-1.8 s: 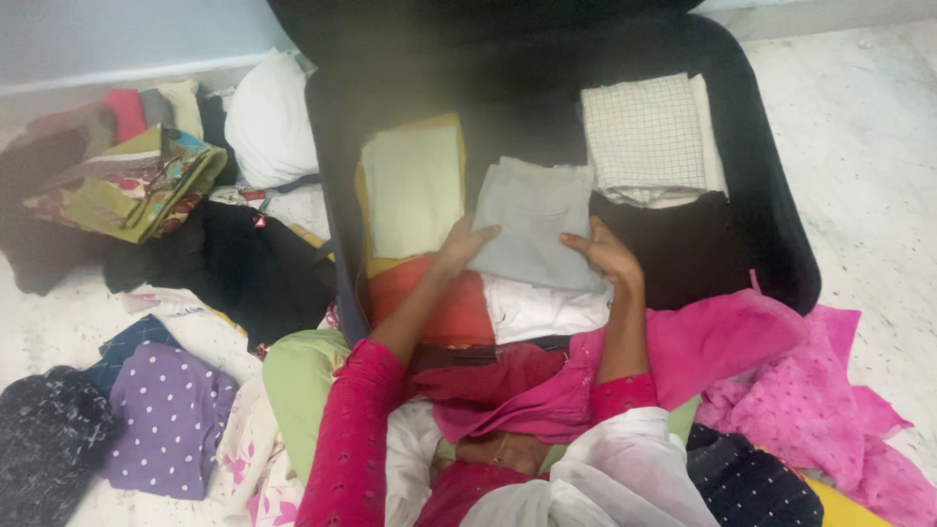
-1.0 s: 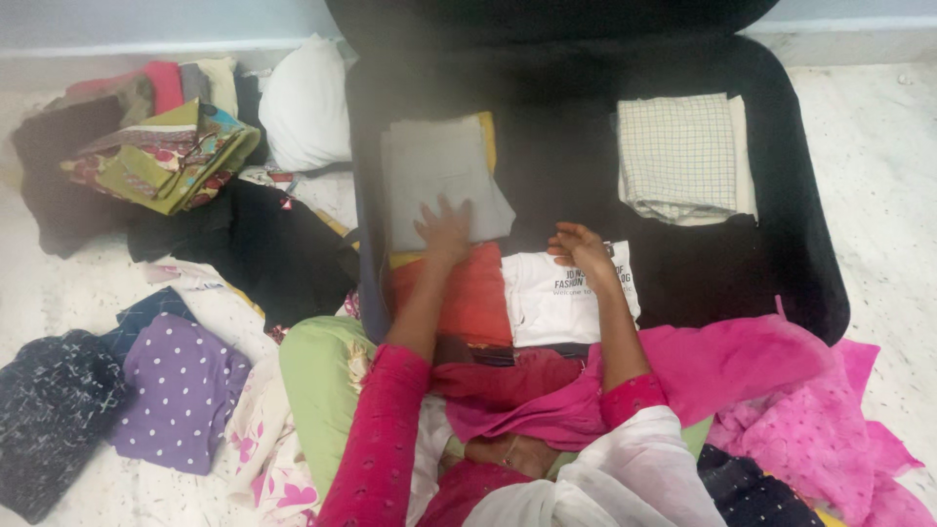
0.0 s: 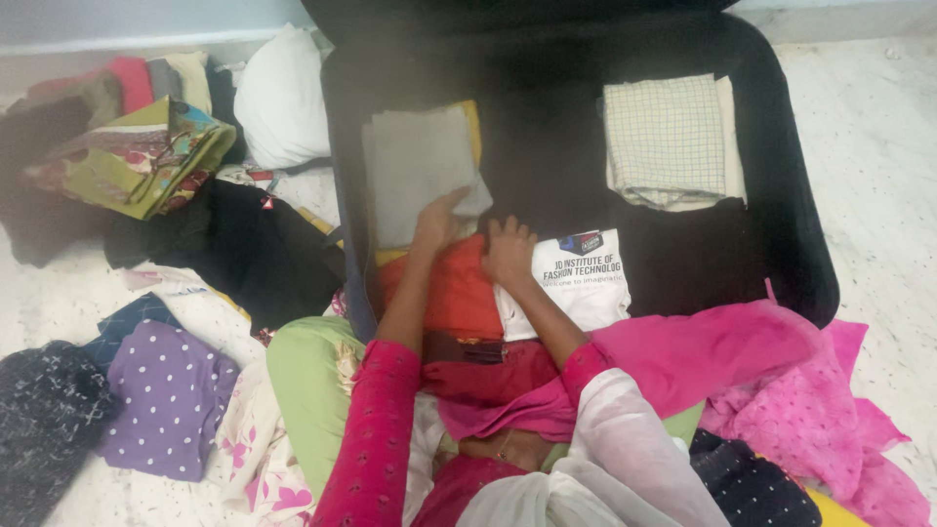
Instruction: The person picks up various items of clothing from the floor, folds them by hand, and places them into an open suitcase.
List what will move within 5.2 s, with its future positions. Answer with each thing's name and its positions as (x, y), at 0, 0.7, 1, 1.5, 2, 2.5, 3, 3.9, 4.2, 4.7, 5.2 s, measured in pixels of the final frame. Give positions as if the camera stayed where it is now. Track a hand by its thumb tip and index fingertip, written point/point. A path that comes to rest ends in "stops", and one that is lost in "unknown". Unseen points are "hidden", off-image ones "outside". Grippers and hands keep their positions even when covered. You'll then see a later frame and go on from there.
left hand: (466, 221)/(463, 189) (461, 208)/(462, 185) (474, 231)/(476, 202) (494, 250)/(493, 216) outside outside outside outside (618, 218)/(620, 186) (441, 202)/(404, 172) (434, 155)/(403, 131)
right hand: (487, 248)/(493, 223) (493, 230)/(501, 223) (527, 219)/(528, 217) (487, 252)/(489, 222) (481, 243)/(482, 224) (484, 242)/(486, 223) (483, 244)/(486, 225) (485, 244)/(487, 226) (485, 240)/(488, 226) (484, 237)/(485, 223) (485, 230)/(486, 219)

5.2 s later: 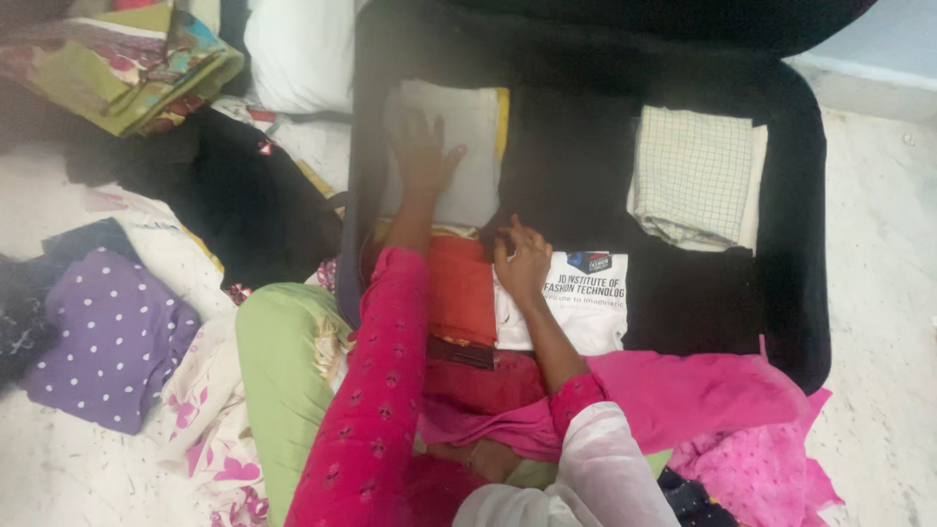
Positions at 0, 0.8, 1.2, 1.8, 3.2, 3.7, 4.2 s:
folded grey trousers: (444, 154) (455, 157) (459, 159) (458, 166) stops
left hand: (463, 150)/(436, 116) (428, 116)/(398, 110) (436, 119)/(410, 103) (446, 132)/(432, 102) (489, 192)/(468, 152) (495, 156)/(474, 120) (486, 180)/(465, 139)

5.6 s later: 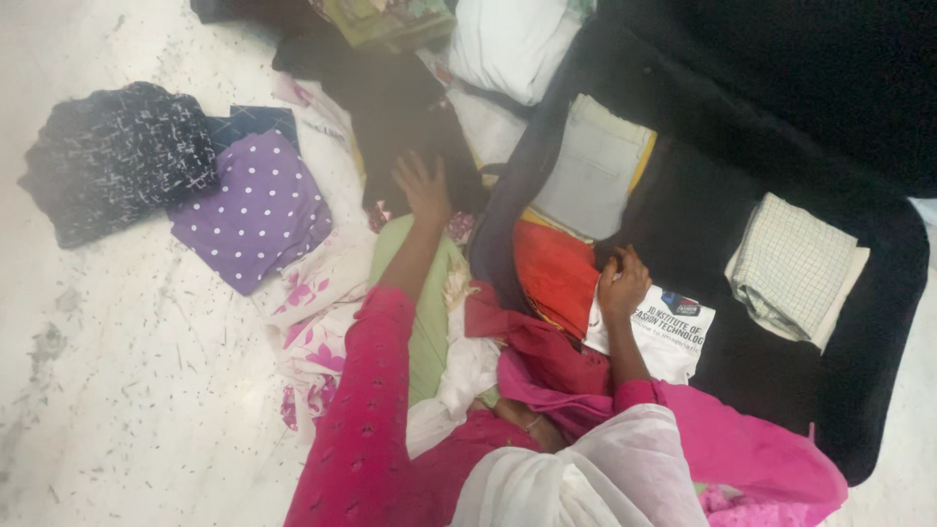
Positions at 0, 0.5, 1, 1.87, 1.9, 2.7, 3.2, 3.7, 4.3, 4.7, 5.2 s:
black garment with red embroidered border: (413, 143) (390, 136) (357, 227) (658, 499) (657, 500) (633, 436) (660, 426) (653, 444) (794, 239) (740, 222) (747, 221)
left hand: (448, 197)/(438, 162) (408, 168)/(400, 156) (322, 228)/(341, 208) (587, 439)/(576, 353) (582, 441)/(575, 359) (559, 411)/(562, 403) (582, 494)/(581, 489) (573, 417)/(575, 410) (720, 242)/(715, 227) (652, 238)/(642, 239) (653, 244)/(640, 239)
right hand: (612, 259)/(617, 248) (620, 269)/(624, 257) (612, 395)/(606, 373) (703, 438)/(680, 396) (704, 438)/(680, 396) (747, 523)/(729, 501) (659, 491)/(666, 466) (652, 489)/(663, 463) (816, 284)/(811, 275) (756, 291)/(760, 292) (751, 288)/(753, 279)

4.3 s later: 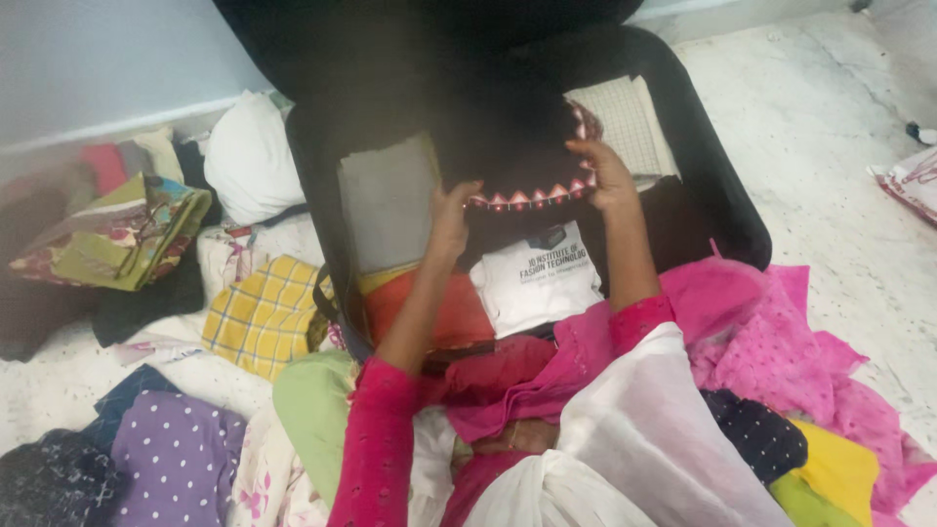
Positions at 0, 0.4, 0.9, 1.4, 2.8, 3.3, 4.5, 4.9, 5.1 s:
black garment with red embroidered border: (515, 146) (498, 157) (494, 158) stops
left hand: (476, 189)/(469, 179) (466, 212)/(466, 216) (468, 216)/(462, 218) (467, 218)/(449, 199) (519, 124)/(513, 102) (500, 118)/(485, 97) (534, 128)/(527, 102) (516, 149)/(501, 122) (488, 155)/(468, 130)
right hand: (577, 153)/(577, 147) (564, 185)/(573, 181) (554, 188)/(551, 181) (544, 189)/(546, 175) (503, 206)/(509, 184) stops

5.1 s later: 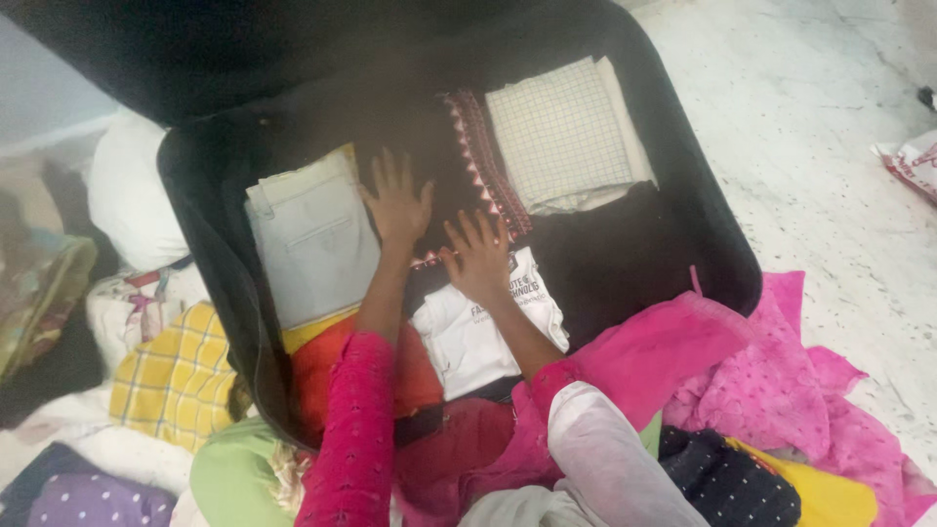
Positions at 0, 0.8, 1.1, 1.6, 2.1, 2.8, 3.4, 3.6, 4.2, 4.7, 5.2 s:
yellow plaid garment: (176, 376) (176, 376) (176, 376) (176, 376) (203, 383) (187, 336) (542, 240) (501, 234) (454, 234) (478, 246) (457, 251)
left hand: (430, 184)/(405, 154) (424, 282)/(406, 250) (416, 337)/(416, 320) (182, 475)/(149, 487) (205, 421)/(204, 428) (251, 375)/(205, 347) (442, 288)/(459, 268) (430, 256)/(430, 235) (443, 269)/(411, 231) (353, 247)/(366, 239) (415, 268)/(385, 237)
right hand: (443, 251)/(448, 222) (435, 271)/(438, 242) (416, 297)/(417, 275) (360, 351)/(349, 329) (370, 353)/(358, 335) (394, 312)/(383, 303) (581, 228)/(549, 201) (588, 218)/(551, 204) (484, 255)/(471, 238) (590, 223)/(581, 201) (582, 236)/(593, 221)

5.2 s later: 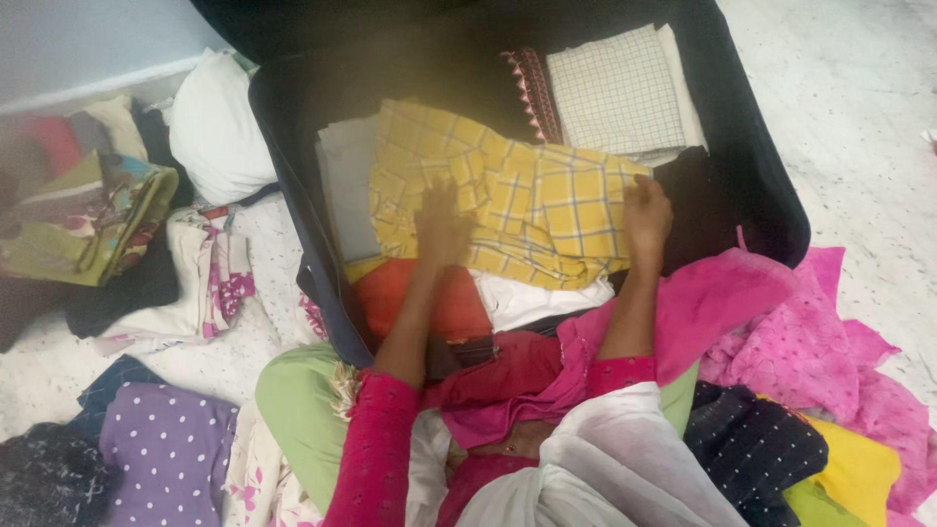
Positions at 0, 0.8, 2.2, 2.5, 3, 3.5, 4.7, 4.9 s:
yellow plaid garment: (505, 198) (508, 194) (547, 198) (505, 190) (453, 184) (448, 190) (471, 260) (463, 254)
left hand: (461, 214)/(435, 181) (484, 225)/(456, 185) (530, 251)/(530, 224) (491, 222)/(490, 195) (419, 207)/(447, 193) (422, 220)/(380, 219) (483, 245)/(498, 232) (464, 256)/(484, 245)
right hand: (631, 191)/(643, 177) (616, 210)/(630, 197) (693, 191)/(720, 172) (595, 181)/(627, 147) (488, 208)/(495, 174) (487, 207)/(518, 175) (469, 271)/(463, 221) (431, 280)/(429, 234)

